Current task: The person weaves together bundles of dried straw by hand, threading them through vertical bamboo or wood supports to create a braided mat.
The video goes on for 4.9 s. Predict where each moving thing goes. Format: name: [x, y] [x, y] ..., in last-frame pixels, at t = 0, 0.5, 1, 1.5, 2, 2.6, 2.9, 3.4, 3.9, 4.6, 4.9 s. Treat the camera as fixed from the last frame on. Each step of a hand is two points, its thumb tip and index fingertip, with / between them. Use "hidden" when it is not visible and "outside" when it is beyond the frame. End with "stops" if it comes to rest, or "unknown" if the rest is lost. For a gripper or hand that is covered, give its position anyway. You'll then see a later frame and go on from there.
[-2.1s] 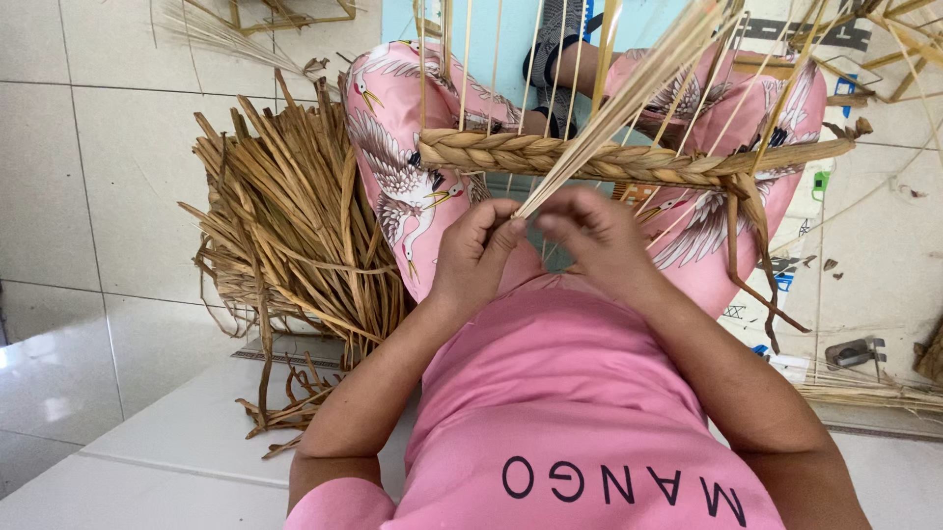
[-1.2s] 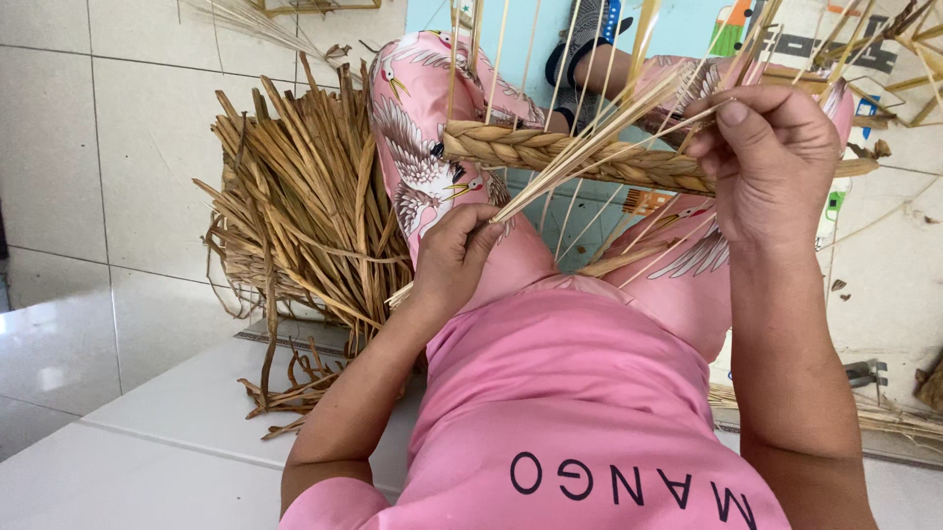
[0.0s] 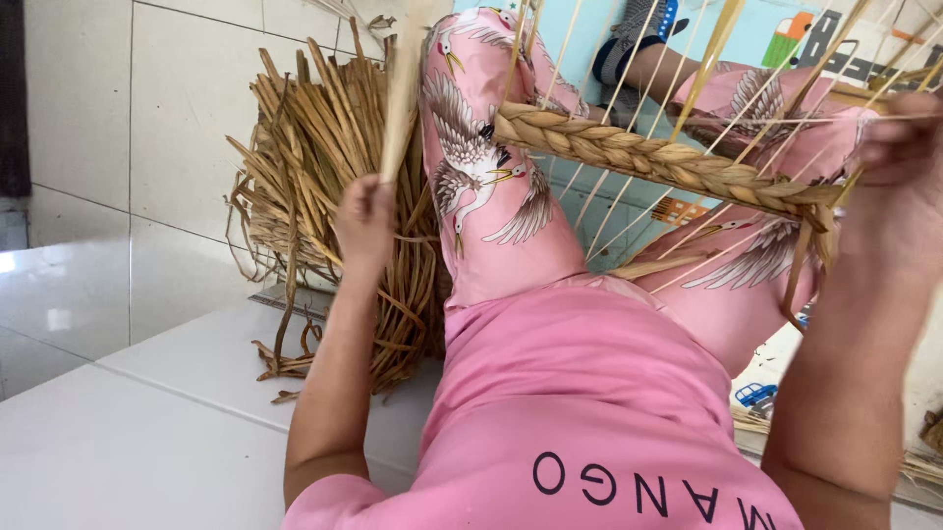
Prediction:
bamboo frame with braided straw weave: [656, 159] [656, 159] [630, 165] [622, 150] [601, 152] [596, 155] [602, 146] [611, 148] stops
bundle of thin pale sticks: [398, 118] [381, 145] stops
single thin pale stick: [884, 118] [877, 125] [869, 132] hidden hidden hidden hidden hidden hidden hidden hidden
left hand: [385, 191]/[389, 187] [494, 142]/[491, 122] [892, 97]/[864, 94] [820, 133]/[867, 89] [798, 142]/[839, 93] [810, 123]/[846, 84] [790, 169]/[870, 105] [786, 180]/[801, 157] [783, 183]/[790, 172] [777, 183]/[786, 163] [774, 185]/[784, 167]
right hand: outside/[933, 124] outside [844, 209]/[848, 199] [797, 222]/[800, 208] [845, 175]/[858, 176] [888, 179]/[887, 179] [713, 294]/[710, 242] [756, 235]/[800, 225] [808, 228]/[819, 215] [789, 248]/[790, 239] [774, 245]/[793, 231]

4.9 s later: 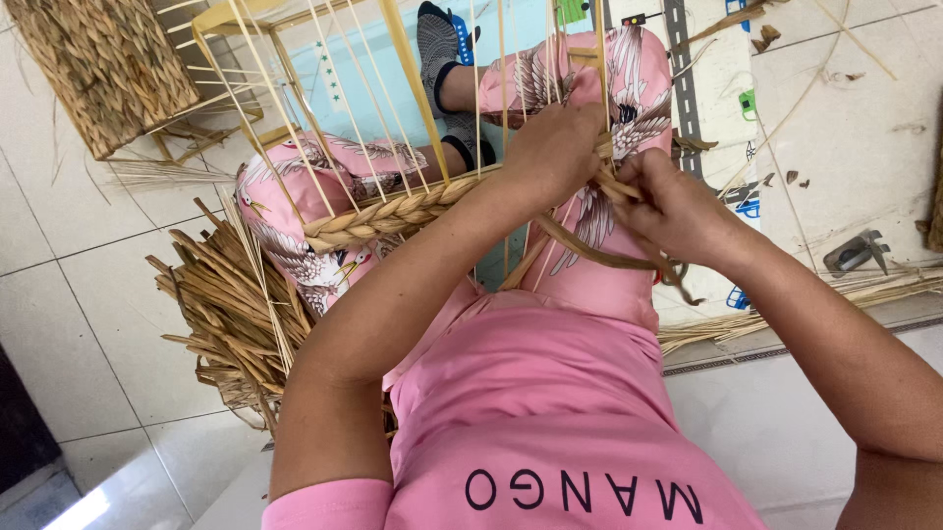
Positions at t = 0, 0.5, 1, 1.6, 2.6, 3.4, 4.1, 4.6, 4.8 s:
bamboo frame with braided straw weave: [457, 190] [459, 195] [457, 197] [456, 204] stops
left hand: [588, 157]/[586, 138] [588, 152]/[587, 140] [613, 163]/[594, 155] [608, 153]/[585, 155] [576, 166]/[578, 152] [573, 165]/[565, 149] [557, 109]/[554, 79] [537, 182]/[533, 174] [562, 195]/[575, 157]
right hand: [620, 207]/[631, 184] [640, 147]/[640, 137] [648, 152]/[659, 156] [614, 138]/[613, 135] [624, 129]/[602, 120] [606, 158]/[609, 147] [587, 148]/[577, 125] [584, 130]/[573, 125] [590, 122]/[583, 124]

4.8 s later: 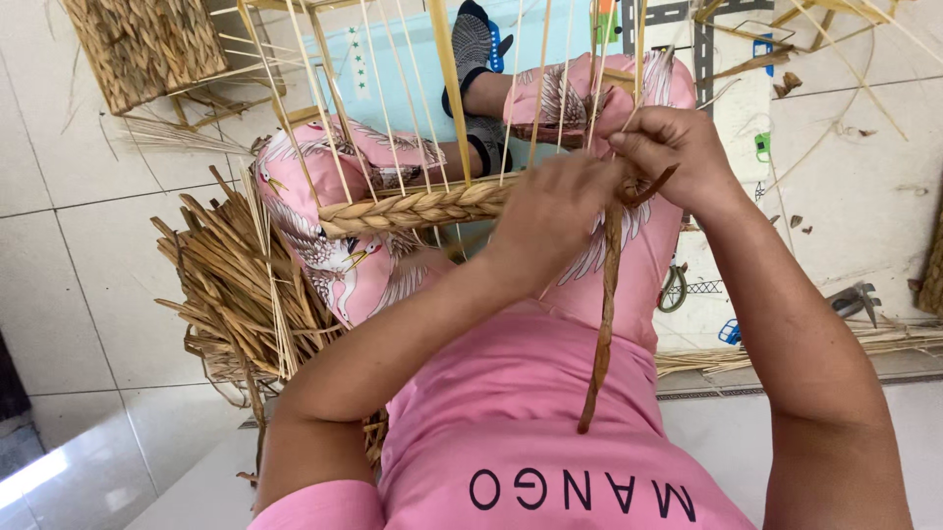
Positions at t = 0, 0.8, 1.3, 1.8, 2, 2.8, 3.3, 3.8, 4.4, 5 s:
left hand: [588, 203]/[609, 168] [603, 169]/[595, 108] [582, 149]/[577, 146] [555, 180]/[560, 146] [548, 193]/[549, 176] [534, 168]/[528, 157] [541, 181]/[541, 169] [570, 191]/[586, 197] [504, 198]/[513, 181] [498, 158]/[501, 151]
right hand: [618, 139]/[610, 140] [602, 171]/[611, 160] [626, 166]/[617, 151] [593, 179]/[583, 167] [581, 147]/[581, 145] [552, 178]/[567, 164] [576, 170]/[594, 168] [574, 173]/[558, 162] [559, 151]/[550, 144] [565, 151]/[567, 144]

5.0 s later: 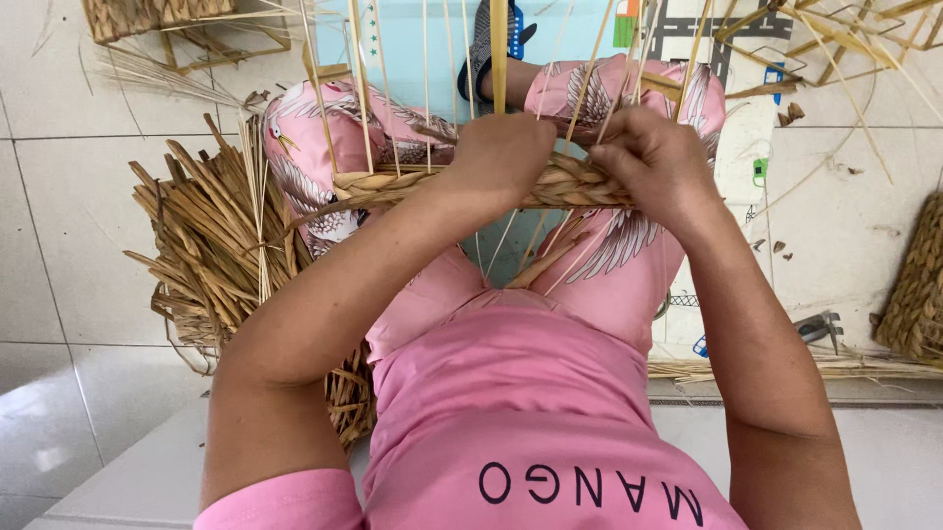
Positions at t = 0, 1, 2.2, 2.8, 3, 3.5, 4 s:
bamboo frame with braided straw weave: [508, 185] [509, 188] [512, 187] [515, 176] [518, 171] stops
bundle of thin pale sticks: [261, 228] [261, 228] [261, 228] [257, 205] [254, 203] [200, 263] [212, 281]
left hand: [528, 150]/[532, 143] [583, 176]/[588, 154] [512, 205]/[512, 197] [260, 238]/[258, 242] [266, 243]/[257, 241] [243, 270]/[223, 274] [285, 208]/[283, 205]
right hand: [599, 151]/[602, 144] [592, 197]/[597, 185] [577, 155]/[567, 147] [620, 134]/[628, 108] [634, 138]/[635, 131] [639, 129]/[643, 113] [642, 140]/[643, 140]

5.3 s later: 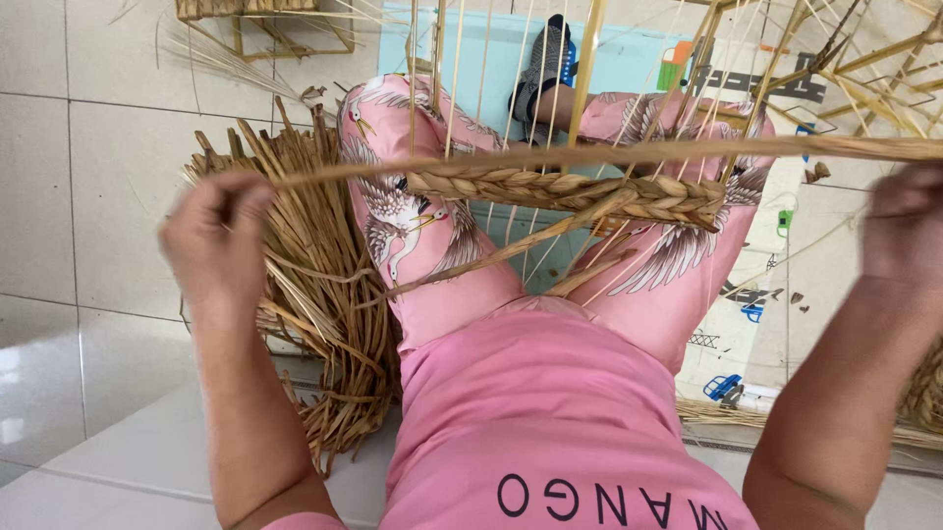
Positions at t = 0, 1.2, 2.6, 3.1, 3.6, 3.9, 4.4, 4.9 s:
long dried straw strand: [589, 153] [439, 217] [393, 213] [406, 216] [423, 251] [417, 228] [407, 193] [398, 160]
left hand: [278, 197]/[280, 187] [582, 197]/[581, 192] [543, 179]/[548, 160] [604, 142]/[606, 138] [636, 181]/[638, 172] [573, 173]/[571, 156] [557, 209]/[556, 198] [545, 163]/[542, 162]
right hand: [926, 161]/[932, 154] [635, 206]/[639, 199] [599, 188]/[607, 177] [623, 180]/[627, 176] [602, 184]/[600, 173] [602, 182]/[590, 169] [598, 159]/[592, 158] [588, 168]/[598, 152]

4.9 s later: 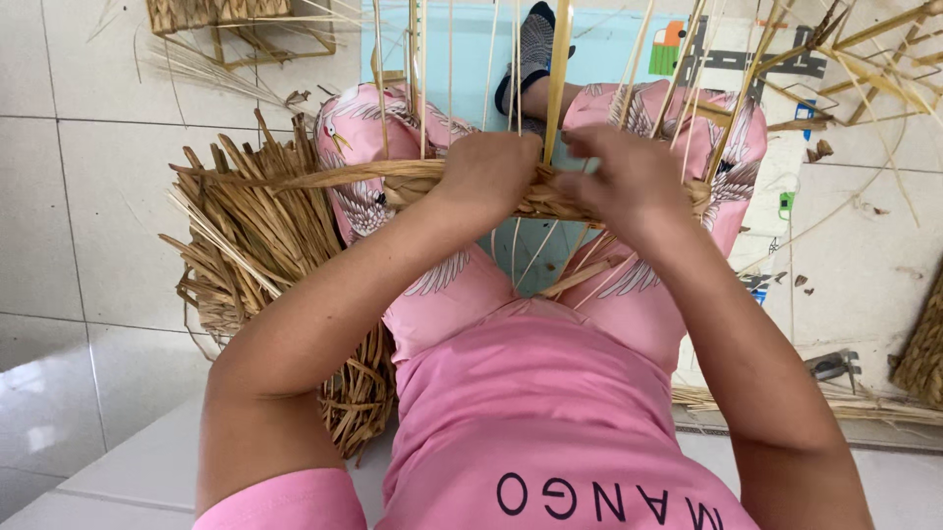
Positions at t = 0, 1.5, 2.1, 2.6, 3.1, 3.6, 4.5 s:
long dried straw strand: [376, 171] [521, 156] hidden hidden hidden hidden hidden
left hand: [525, 163]/[523, 162] [508, 234]/[503, 224] [486, 227]/[491, 224] [457, 200]/[470, 199] [551, 214]/[533, 187] [517, 167]/[516, 160] [525, 172]/[529, 171]
right hand: [567, 166]/[576, 149] [561, 160]/[564, 150] [387, 327]/[385, 315] [397, 364]/[396, 356] [566, 160]/[566, 158] [560, 163]/[558, 159] [552, 180]/[557, 174]

